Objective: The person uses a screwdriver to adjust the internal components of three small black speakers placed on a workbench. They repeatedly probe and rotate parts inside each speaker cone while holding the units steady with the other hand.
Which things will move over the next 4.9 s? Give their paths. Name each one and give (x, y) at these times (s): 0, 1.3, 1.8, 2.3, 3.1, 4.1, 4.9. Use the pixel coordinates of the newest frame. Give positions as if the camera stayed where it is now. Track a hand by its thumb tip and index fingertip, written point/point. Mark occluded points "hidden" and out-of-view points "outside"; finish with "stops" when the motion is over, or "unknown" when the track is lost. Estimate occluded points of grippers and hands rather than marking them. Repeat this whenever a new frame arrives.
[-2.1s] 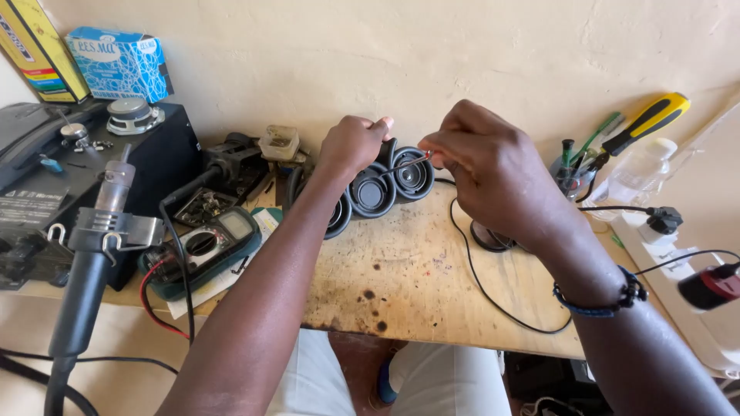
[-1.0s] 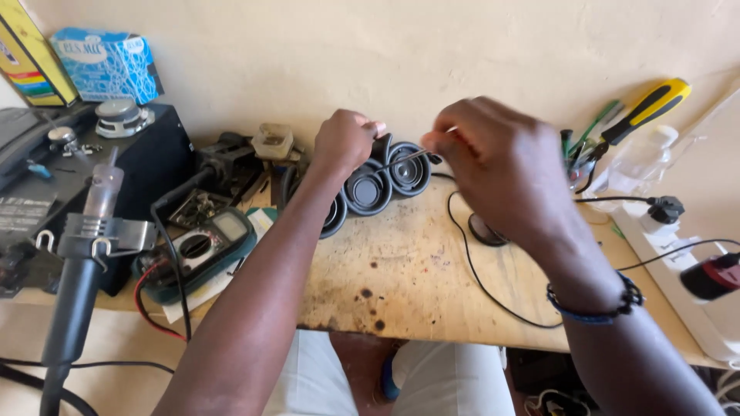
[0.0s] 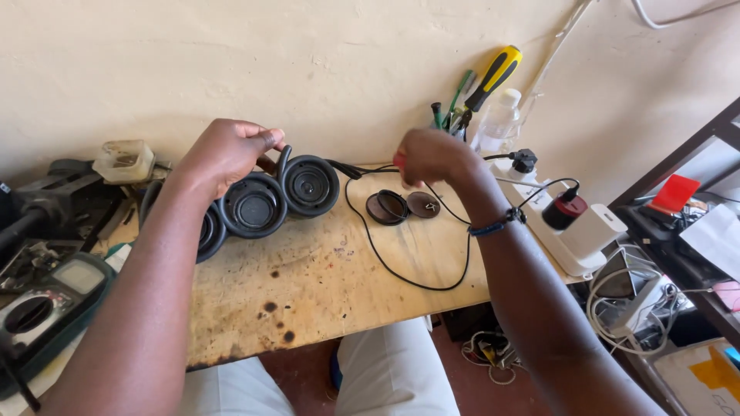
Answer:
red-handled screwdriver: (401, 161) (344, 178) (331, 204) (326, 210) (345, 160) (264, 179) (264, 181)
left hand: (277, 134)/(284, 150) (249, 129)/(256, 141) (253, 130)/(260, 142) (256, 138)/(248, 146) (263, 188)/(260, 185) (237, 172)/(247, 172) (239, 173)/(248, 171)
right hand: (408, 184)/(405, 178) (351, 202)/(349, 201) (336, 222)/(338, 214) (331, 228)/(340, 219) (341, 178)/(332, 174) (246, 201)/(246, 195) (246, 202)/(245, 196)

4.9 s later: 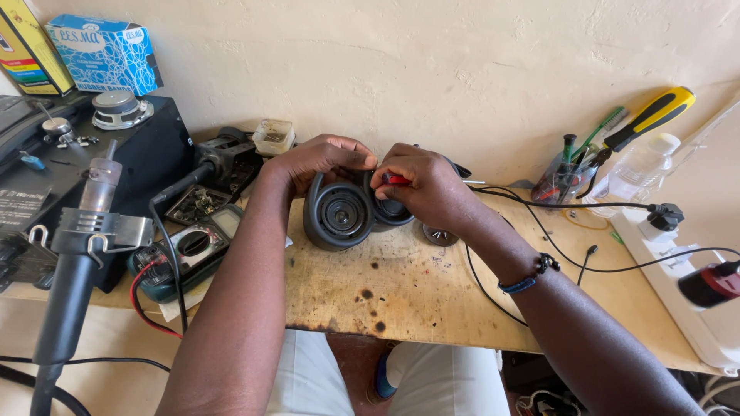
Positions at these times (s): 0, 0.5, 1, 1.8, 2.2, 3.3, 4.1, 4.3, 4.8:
black triple speaker unit: (372, 201) (375, 200) (387, 194) stops
red-handled screwdriver: (394, 178) (398, 178) (469, 136) (447, 138) (456, 130) (454, 137) (453, 144) (449, 141) (443, 140)
right hand: (374, 193)/(374, 187) (376, 190)/(378, 186) (471, 89)/(479, 95) (453, 114)/(477, 94) (467, 102)/(495, 87) (466, 110)/(492, 96) (460, 123)/(486, 106) (455, 120)/(479, 101) (442, 120)/(467, 98)

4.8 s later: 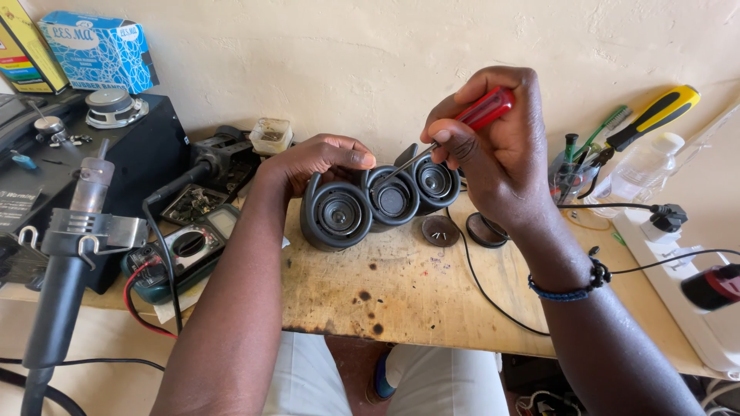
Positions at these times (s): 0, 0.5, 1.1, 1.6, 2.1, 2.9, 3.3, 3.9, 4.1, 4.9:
black triple speaker unit: (385, 196) (386, 198) (379, 185) stops
red-handled screwdriver: (442, 141) (422, 145) (412, 139) (409, 141) (413, 137) (407, 139) (406, 133) (406, 130) (401, 126) (409, 122)
left hand: (373, 164)/(375, 168) (371, 163)/(377, 167) (360, 153)/(364, 151) stops
right hand: (442, 121)/(467, 98) (394, 151)/(427, 95) (394, 114)/(407, 94) (418, 137)/(386, 102) (424, 129)/(394, 95) (428, 133)/(388, 103) (422, 130)/(382, 91) (393, 113)/(395, 88) (409, 120)/(379, 91) (377, 119)/(400, 86)

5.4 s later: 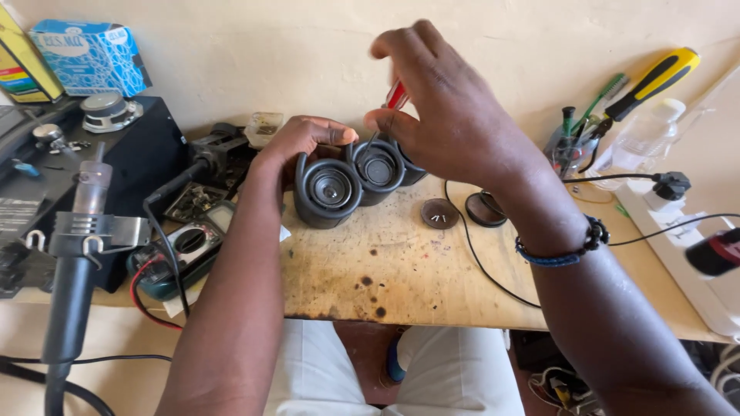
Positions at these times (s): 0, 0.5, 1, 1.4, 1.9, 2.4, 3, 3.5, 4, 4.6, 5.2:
right hand: (375, 121)/(376, 59) (398, 104)/(363, 78) (400, 105)/(374, 78) (390, 108)/(367, 65) (394, 98)/(367, 73) (374, 121)/(355, 70) (396, 107)/(365, 72) (361, 100)/(362, 61) (371, 117)/(371, 75) (384, 113)/(366, 80) (396, 96)/(365, 75)

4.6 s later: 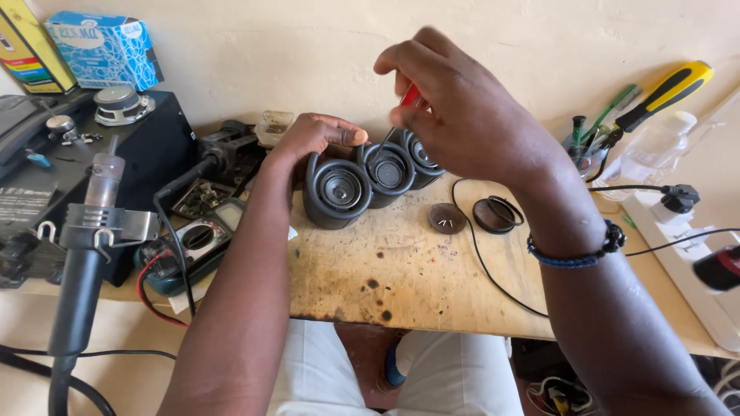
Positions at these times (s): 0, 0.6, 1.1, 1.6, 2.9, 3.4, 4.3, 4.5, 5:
red-handled screwdriver: (407, 104) (405, 97) (407, 94) (407, 94) (421, 99) (461, 63) (514, 137) (523, 128) (507, 107)
left hand: (363, 138)/(360, 135) (363, 138)/(363, 134) (366, 138)/(364, 134) (366, 141)/(364, 136) (364, 142)/(363, 137) (368, 143)/(367, 138) (373, 140)/(372, 135) (372, 140)/(372, 136) (372, 142)/(381, 136)
right hand: (401, 113)/(385, 80) (413, 97)/(384, 75) (413, 97)/(380, 82) (407, 103)/(384, 87) (406, 106)/(393, 88) (459, 14)/(466, 28) (510, 95)/(507, 97) (525, 86)/(522, 88) (532, 50)/(535, 58)

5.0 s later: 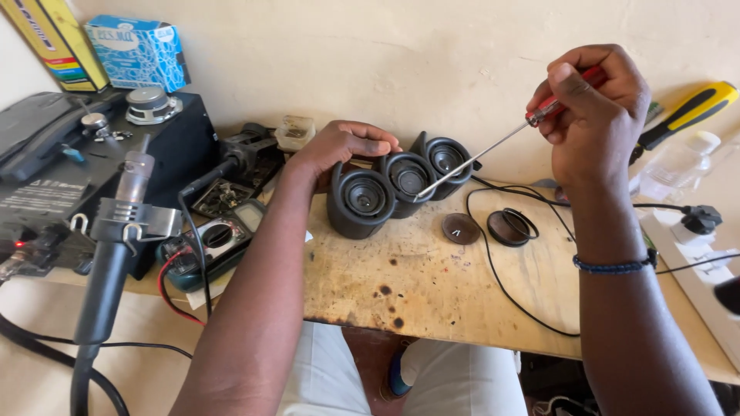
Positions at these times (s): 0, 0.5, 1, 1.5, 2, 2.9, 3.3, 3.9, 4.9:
red-handled screwdriver: (527, 121) (472, 120) (518, 108) (515, 150) (449, 222) (427, 238) stops
right hand: (554, 67)/(556, 75) (507, 80)/(511, 84) (572, 46)/(579, 46) (544, 80)/(539, 86) (459, 195)/(464, 192) (372, 203)/(365, 207) (366, 206)/(369, 205) (364, 177)/(367, 176) (377, 173)/(375, 169)

